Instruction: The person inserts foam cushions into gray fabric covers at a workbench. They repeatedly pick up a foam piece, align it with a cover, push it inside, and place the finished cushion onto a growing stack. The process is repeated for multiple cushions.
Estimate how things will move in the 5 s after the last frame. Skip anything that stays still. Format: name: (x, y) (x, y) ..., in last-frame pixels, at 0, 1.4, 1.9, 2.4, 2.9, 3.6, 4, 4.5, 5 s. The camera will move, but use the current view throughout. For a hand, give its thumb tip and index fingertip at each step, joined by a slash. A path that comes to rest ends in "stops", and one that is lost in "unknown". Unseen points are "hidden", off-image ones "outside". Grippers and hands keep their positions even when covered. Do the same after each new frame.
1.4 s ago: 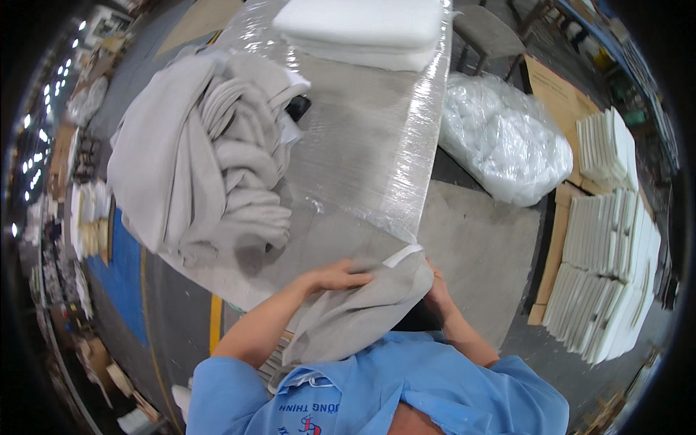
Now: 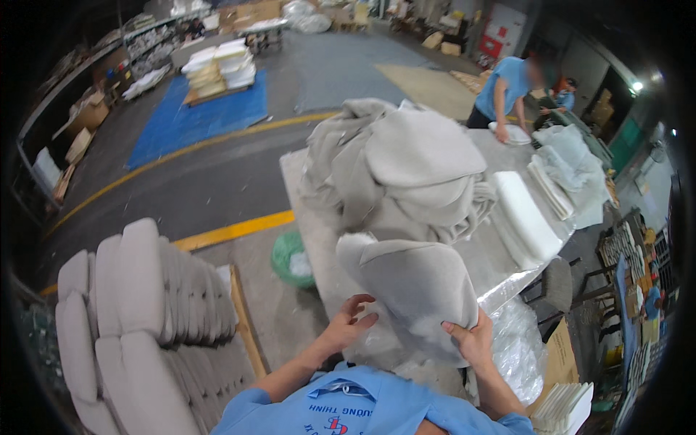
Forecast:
foam cushion in gray fabric cover: (413, 291) (385, 361) (396, 363) (395, 363) (392, 367) (393, 364) (393, 323) (403, 352) (389, 364)
left hand: (374, 314)/(369, 300) (406, 344)/(396, 342) (408, 348)/(411, 344) (413, 350)/(416, 350) (420, 355)/(417, 352) (420, 348)/(417, 346) (423, 311)/(418, 318) (428, 333)/(423, 330) (420, 350)/(408, 357)
right hand: (444, 324)/(454, 307) (445, 348)/(441, 348) (448, 360)/(445, 359) (443, 357)/(441, 357) (442, 365)/(443, 364) (441, 341)/(439, 342) (428, 346)/(429, 340) (441, 361)/(438, 359) (437, 364)/(427, 352)

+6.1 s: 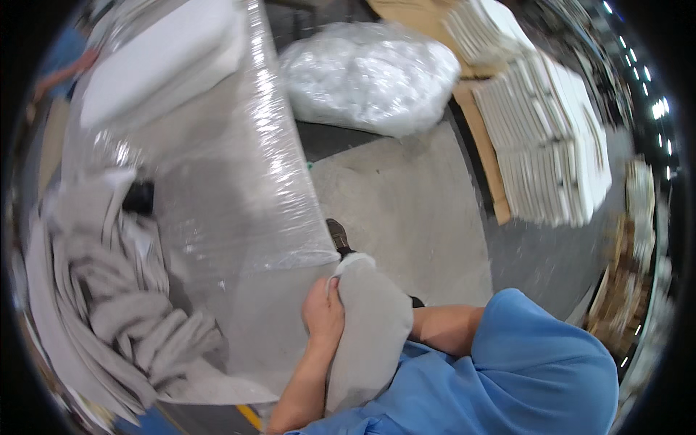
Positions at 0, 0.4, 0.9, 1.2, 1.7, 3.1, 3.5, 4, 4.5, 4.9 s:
foam cushion in gray fabric cover: (368, 332) (322, 335) (360, 335) (365, 350) (365, 375) (355, 374) (352, 366) (352, 365) (351, 369) (355, 358)
left hand: (336, 279)/(333, 288) (302, 284)/(305, 294) (325, 290)/(325, 285) (327, 300)/(328, 295) (350, 328)/(356, 321) (372, 330)/(376, 327) (377, 307)/(367, 308) (375, 298)/(364, 296) (368, 300)/(357, 299) (385, 323)/(382, 311)
right hand: (357, 277)/(350, 287) (361, 266)/(347, 277) (361, 238)/(355, 239) (342, 273)/(340, 275) (372, 314)/(369, 309) (386, 322)/(388, 321) (383, 302)/(391, 308) (376, 294)/(381, 302) (359, 305)/(360, 307) (362, 302)/(358, 307)

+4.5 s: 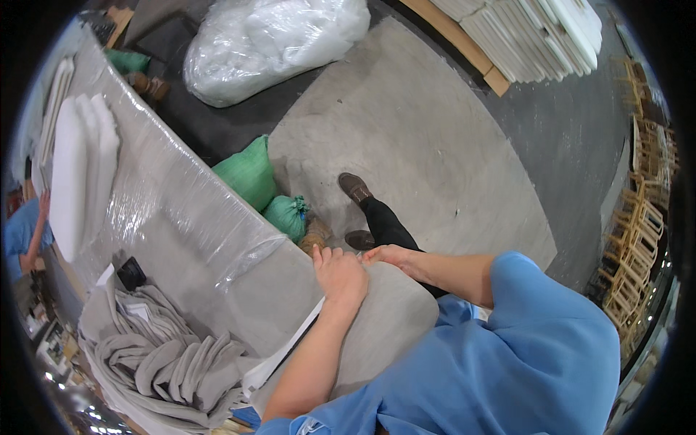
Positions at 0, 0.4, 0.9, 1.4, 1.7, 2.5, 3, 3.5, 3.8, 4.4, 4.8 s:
foam cushion in gray fabric cover: (370, 332) (356, 328) (339, 327) (348, 331) (345, 328) (319, 360) (281, 362) (212, 320) (216, 324) (313, 335) (316, 338)
left hand: (359, 257)/(350, 259) (366, 287)/(365, 271) (342, 282)/(349, 271) (332, 277)/(326, 252) (328, 280)/(317, 255) (269, 389)/(264, 378) (236, 405)/(228, 377) (201, 313)/(219, 290) (193, 311)/(209, 293) (304, 321)/(304, 311) (297, 260)/(297, 255)
right hand: (358, 261)/(360, 263) (351, 262)/(351, 268) (340, 257)/(340, 266) (378, 232)/(351, 249) (367, 225)/(344, 249) (392, 370)/(353, 347) (331, 356)/(290, 339) (300, 428)/(255, 402) (262, 347)/(240, 286) (334, 307)/(325, 293) (343, 282)/(333, 281)

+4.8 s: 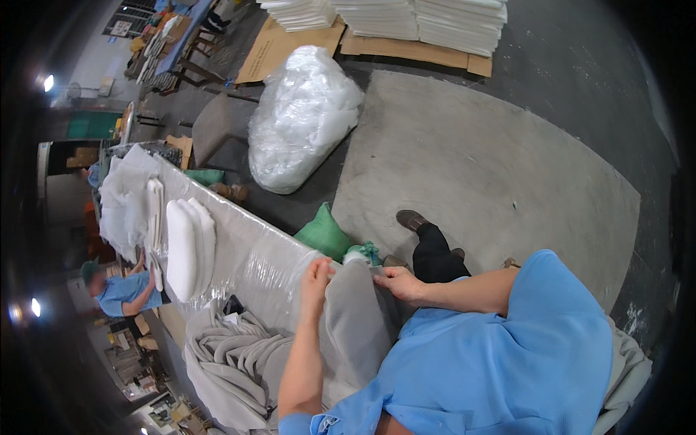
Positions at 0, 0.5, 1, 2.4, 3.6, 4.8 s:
foam cushion in gray fabric cover: (355, 326) (351, 324) (350, 323) (398, 311) (414, 312) (368, 308)
left hand: (325, 261)/(331, 261) (369, 239)/(361, 249) (369, 265)/(359, 267) (396, 251)/(396, 255) (395, 254)/(399, 259) (334, 306)/(353, 296)
right hand: (372, 279)/(368, 281) (367, 261)/(363, 271) (371, 256)/(367, 266) (394, 247)/(391, 260) (402, 255)/(403, 261) (388, 238)/(390, 249)

